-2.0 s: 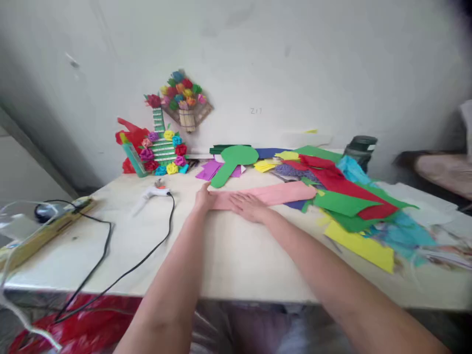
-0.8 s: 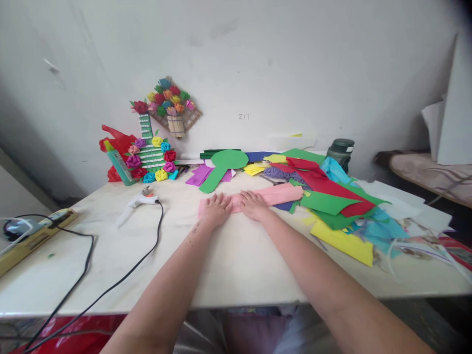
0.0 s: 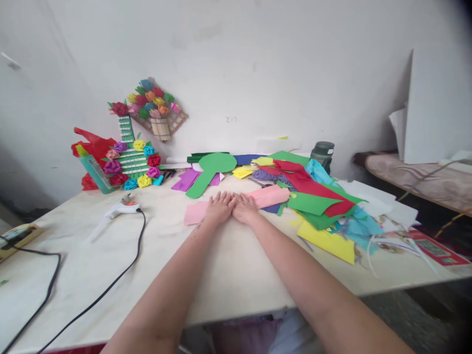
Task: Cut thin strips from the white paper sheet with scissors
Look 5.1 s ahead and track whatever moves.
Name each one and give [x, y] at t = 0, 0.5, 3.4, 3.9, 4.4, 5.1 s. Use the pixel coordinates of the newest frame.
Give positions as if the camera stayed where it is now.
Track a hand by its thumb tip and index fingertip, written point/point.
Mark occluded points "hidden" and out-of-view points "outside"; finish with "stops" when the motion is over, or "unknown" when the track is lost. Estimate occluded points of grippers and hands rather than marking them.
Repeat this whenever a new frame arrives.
dark blue paper strip: [246, 159] [246, 159] [246, 159] [246, 156] [246, 153] [246, 150]
left hand: [233, 203]/[233, 196] [212, 185]/[216, 185] [207, 177]/[212, 178] stops
right hand: [232, 204]/[231, 196] [232, 202]/[234, 196] [251, 161]/[250, 159] unknown

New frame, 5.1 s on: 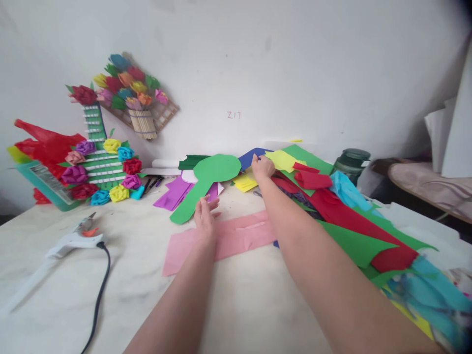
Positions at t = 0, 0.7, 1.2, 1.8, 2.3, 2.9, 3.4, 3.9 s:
dark blue paper strip: [253, 155] [253, 159] [253, 161] [251, 153] [248, 140] [228, 104] [303, 135] hidden

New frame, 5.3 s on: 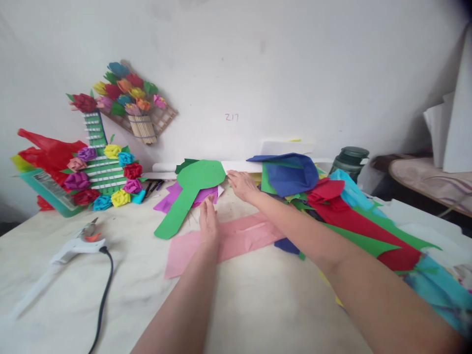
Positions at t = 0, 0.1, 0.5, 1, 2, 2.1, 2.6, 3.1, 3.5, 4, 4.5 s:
dark blue paper strip: [289, 171] [289, 171] [289, 171] [312, 163] [318, 165] stops
white paper sheet with curved cutout: [242, 166] [242, 168] [242, 171] [257, 128] [227, 189] [222, 193] [230, 211] [233, 208] [219, 187] [199, 174] [216, 182]
left hand: [208, 200]/[212, 196] [208, 200]/[212, 196] [207, 200]/[210, 196] [207, 200]/[210, 196] [181, 219]/[200, 205] [188, 221]/[195, 214] [179, 233]/[184, 226] [181, 230]/[187, 230] [165, 228]/[173, 226] [153, 229]/[162, 223] [173, 229]/[181, 224]
right hand: [230, 179]/[226, 176] [235, 177]/[230, 177] [234, 178]/[232, 177] [248, 136]/[248, 135] [217, 229]/[218, 232] [213, 236]/[215, 239] [250, 218]/[250, 221] [253, 218]/[254, 217] [254, 213]/[246, 214] [224, 238]/[223, 223] [207, 261]/[209, 237]

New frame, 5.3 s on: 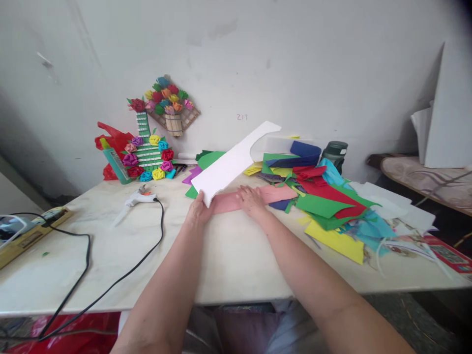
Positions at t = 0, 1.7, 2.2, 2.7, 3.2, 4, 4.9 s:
pink crepe paper strip: [240, 200] [222, 200] stops
black-handled scissors: hidden [267, 181] [273, 183] [273, 183] [271, 183] [274, 185] [276, 187]
right hand: [237, 195]/[237, 189] [270, 187]/[270, 186] [282, 188]/[279, 189] [277, 192]/[273, 191] [270, 194]/[267, 190] [281, 192]/[278, 190] [279, 191]/[277, 185]

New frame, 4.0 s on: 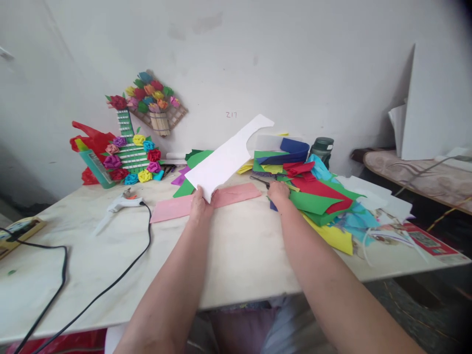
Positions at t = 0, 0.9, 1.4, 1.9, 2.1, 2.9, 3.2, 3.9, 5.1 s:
white paper sheet with curved cutout: [226, 159] [214, 159] [213, 158] [213, 156] [210, 154] [208, 160] [209, 159] [208, 164] [185, 165]
black-handled scissors: [265, 183] [267, 184] [249, 183] [229, 192] [233, 189] [241, 185] [242, 184] [245, 182] [239, 183]
left hand: [199, 186]/[202, 184] [195, 185]/[193, 184] [198, 186]/[194, 179] [209, 187]/[205, 179] [213, 188]/[209, 180] [201, 184]/[202, 180] [202, 184]/[204, 179] [201, 185]/[202, 182] [218, 185]/[217, 184]
right hand: [272, 189]/[270, 187] [270, 188]/[268, 183] [251, 175]/[245, 183] [218, 190]/[226, 190] [223, 188]/[232, 185] [231, 185]/[239, 180] [233, 185]/[239, 180] [236, 183]/[243, 178] [231, 186]/[234, 182]

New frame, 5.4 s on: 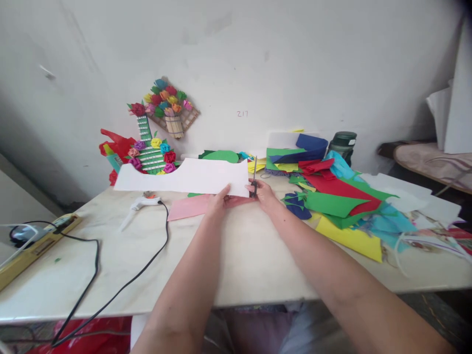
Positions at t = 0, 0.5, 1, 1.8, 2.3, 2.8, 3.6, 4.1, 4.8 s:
white paper sheet with curved cutout: [192, 177] [184, 188] [179, 190] [178, 190] stops
black-handled scissors: [254, 182] [244, 187] [240, 191] [238, 193] [237, 195] stops
left hand: [230, 186]/[227, 182] [219, 183]/[219, 179] [214, 182]/[215, 179] [211, 180]/[214, 178] [210, 181]/[214, 177] [218, 183]/[216, 180] stops
right hand: [246, 186]/[249, 180] [243, 184]/[240, 191] [239, 189]/[234, 193] [234, 191]/[234, 198] [230, 194]/[233, 199] [227, 198]/[230, 199] stops

